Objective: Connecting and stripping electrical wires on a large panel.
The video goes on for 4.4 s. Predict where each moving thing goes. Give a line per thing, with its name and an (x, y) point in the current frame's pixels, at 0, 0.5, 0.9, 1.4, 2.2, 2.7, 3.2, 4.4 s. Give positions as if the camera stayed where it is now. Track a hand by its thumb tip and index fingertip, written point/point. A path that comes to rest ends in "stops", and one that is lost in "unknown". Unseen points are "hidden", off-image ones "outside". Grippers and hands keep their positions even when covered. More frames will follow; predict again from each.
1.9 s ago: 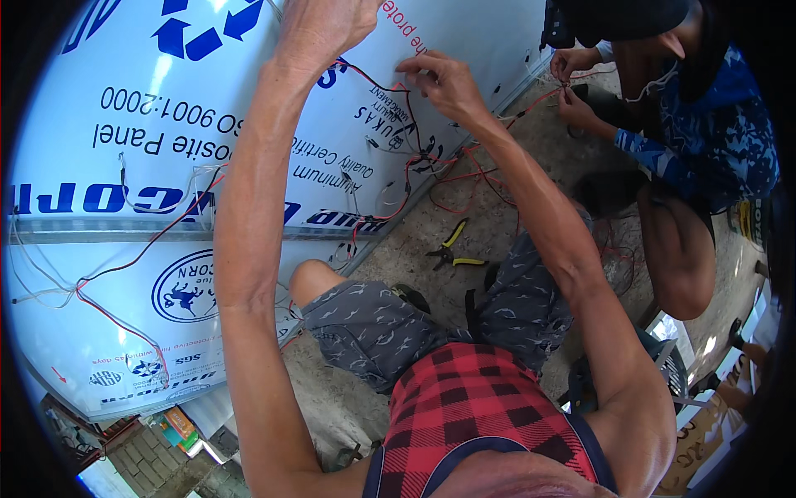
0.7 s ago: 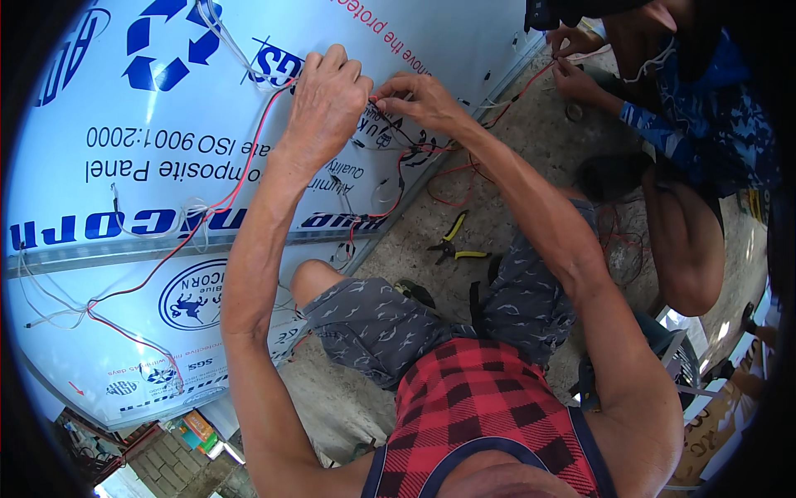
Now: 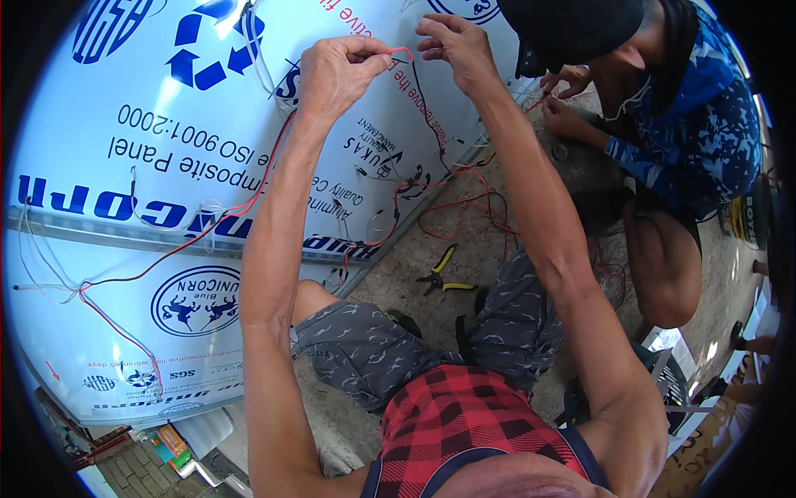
red and black twin wire: (400, 52) (402, 56) (411, 51) (422, 32) (413, 28) (414, 29) (416, 30) (422, 42)
left hand: (390, 60)/(386, 51) (389, 63)/(386, 55) (401, 62)/(396, 55) (411, 32)/(412, 28) (398, 28)/(401, 22) (401, 26)/(406, 22) (403, 33)/(404, 28) (415, 28)/(412, 32)
right hand: (422, 23)/(420, 20) (423, 6)/(417, 6) (417, 30)/(416, 24) (416, 34)/(417, 29) (430, 37)/(418, 29) (418, 39)/(419, 25) (425, 34)/(425, 27) (440, 31)/(436, 35)

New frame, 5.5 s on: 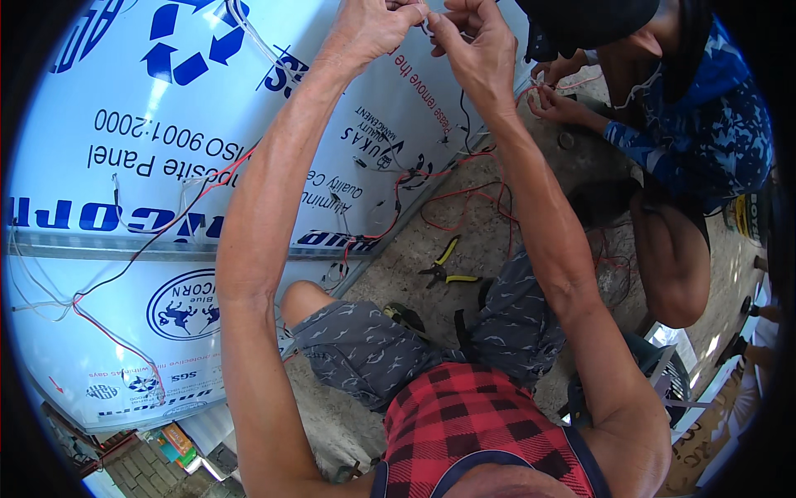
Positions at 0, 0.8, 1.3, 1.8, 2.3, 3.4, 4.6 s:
right hand: (437, 12)/(446, 8) (435, 19)/(426, 26) (427, 26)/(438, 14) (432, 18)/(439, 18) (439, 12)/(433, 23) (436, 20)/(424, 24) (433, 25)/(435, 17)

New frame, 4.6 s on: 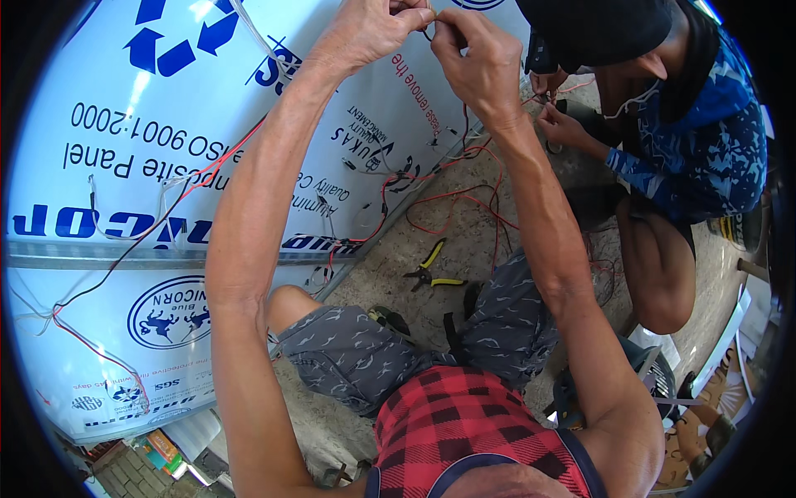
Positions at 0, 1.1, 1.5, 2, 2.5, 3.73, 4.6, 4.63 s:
red and black twin wire: (430, 27) (427, 28) (428, 29) (423, 22) (428, 24) (427, 11) (444, 17) (444, 17)
left hand: (425, 11)/(419, 24) (422, 10)/(415, 21) (423, 10)/(418, 22) (408, 4)/outside (417, 15)/(417, 4) (416, 2)/outside (431, 6)/outside (434, 6)/outside
right hand: (438, 25)/(440, 18) (435, 29)/(439, 21) (432, 25)/(439, 21) (446, 29)/(439, 21) outside/(445, 3) (443, 16)/(437, 20) (449, 7)/(434, 12) (450, 5)/(435, 11)

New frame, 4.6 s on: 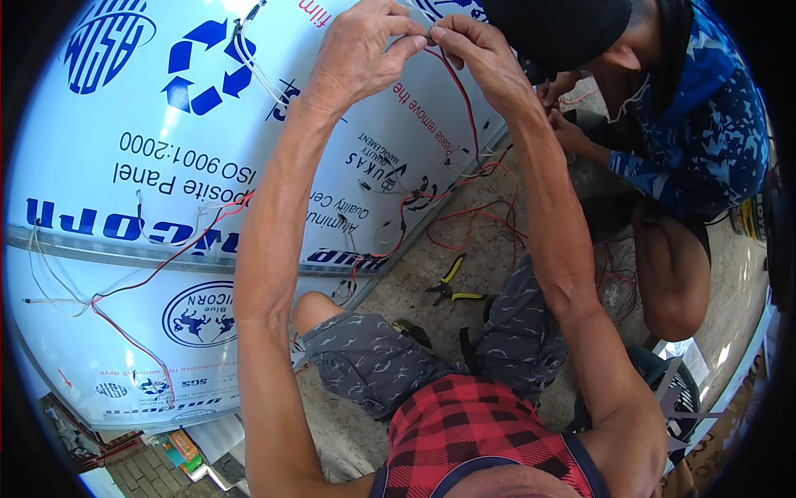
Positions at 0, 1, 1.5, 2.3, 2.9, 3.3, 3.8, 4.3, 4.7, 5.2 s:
red and black twin wire: (432, 46) (427, 42) (428, 40) (427, 40) (423, 43) stops
right hand: (434, 35)/(426, 41) (429, 41)/(428, 36) (425, 40)/(427, 38) (437, 36)/(441, 36) (443, 29)/(441, 26) (436, 30)/(437, 22) (435, 36)/(434, 26) (426, 43)/(424, 28) (427, 38)/(430, 31) (432, 32)/(434, 31)

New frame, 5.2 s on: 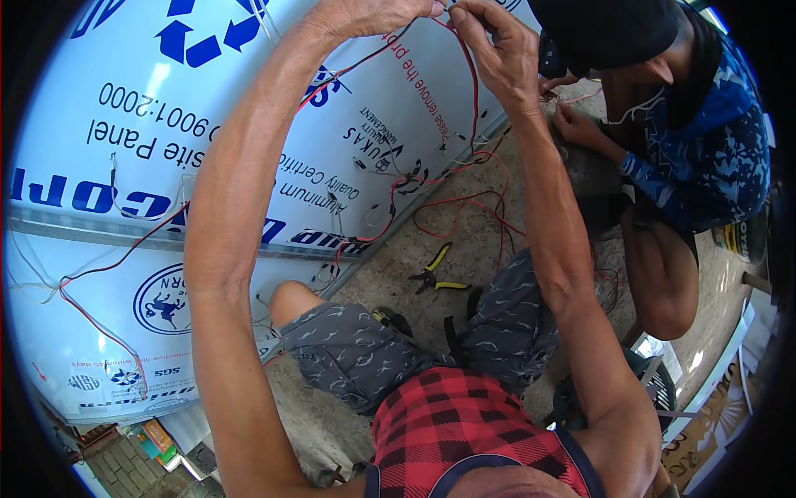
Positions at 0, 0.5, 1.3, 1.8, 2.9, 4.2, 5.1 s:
red and black twin wire: (443, 19) (449, 21) (432, 13) (425, 13) (430, 14) (426, 11) (422, 5)
left hand: (439, 7)/(438, 5) (440, 4)/(442, 1) outside/(425, 1) (425, 3)/(421, 2) (431, 6)/(427, 3) (423, 3)/(423, 2) outside
right hand: (460, 12)/(461, 11) (466, 0)/(461, 15) (450, 7)/outside (438, 4)/(443, 6) (441, 9)/(439, 17) (437, 6)/(443, 4) (437, 8)/outside

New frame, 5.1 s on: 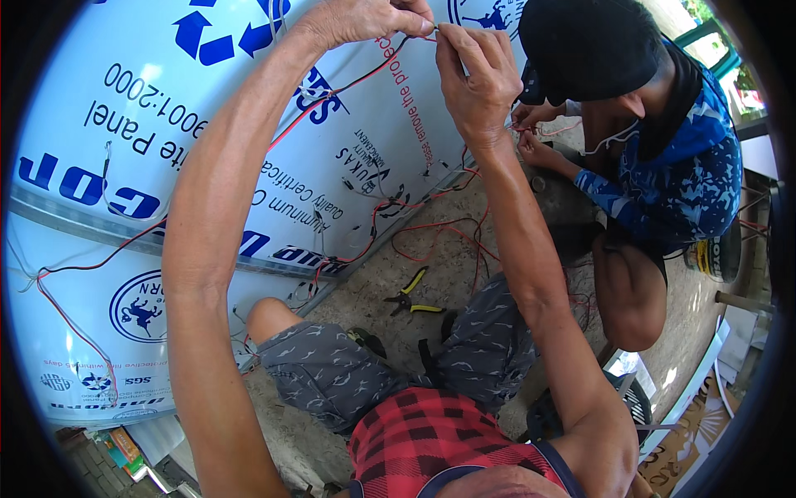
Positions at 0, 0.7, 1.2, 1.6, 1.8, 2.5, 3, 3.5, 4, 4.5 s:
red and black twin wire: (427, 35) (421, 41) (429, 37) (426, 40) (424, 40) (428, 44) (430, 44) (426, 42) (430, 44) (432, 51)
right hand: (440, 39)/(443, 32) (431, 43)/(435, 41) (439, 43)/(444, 37) (433, 37)/(443, 33) (437, 39)/(443, 33) (440, 34)/(425, 48) (442, 44)/(452, 34) (441, 42)/(440, 34) (437, 39)/(428, 41) (437, 31)/(435, 48)

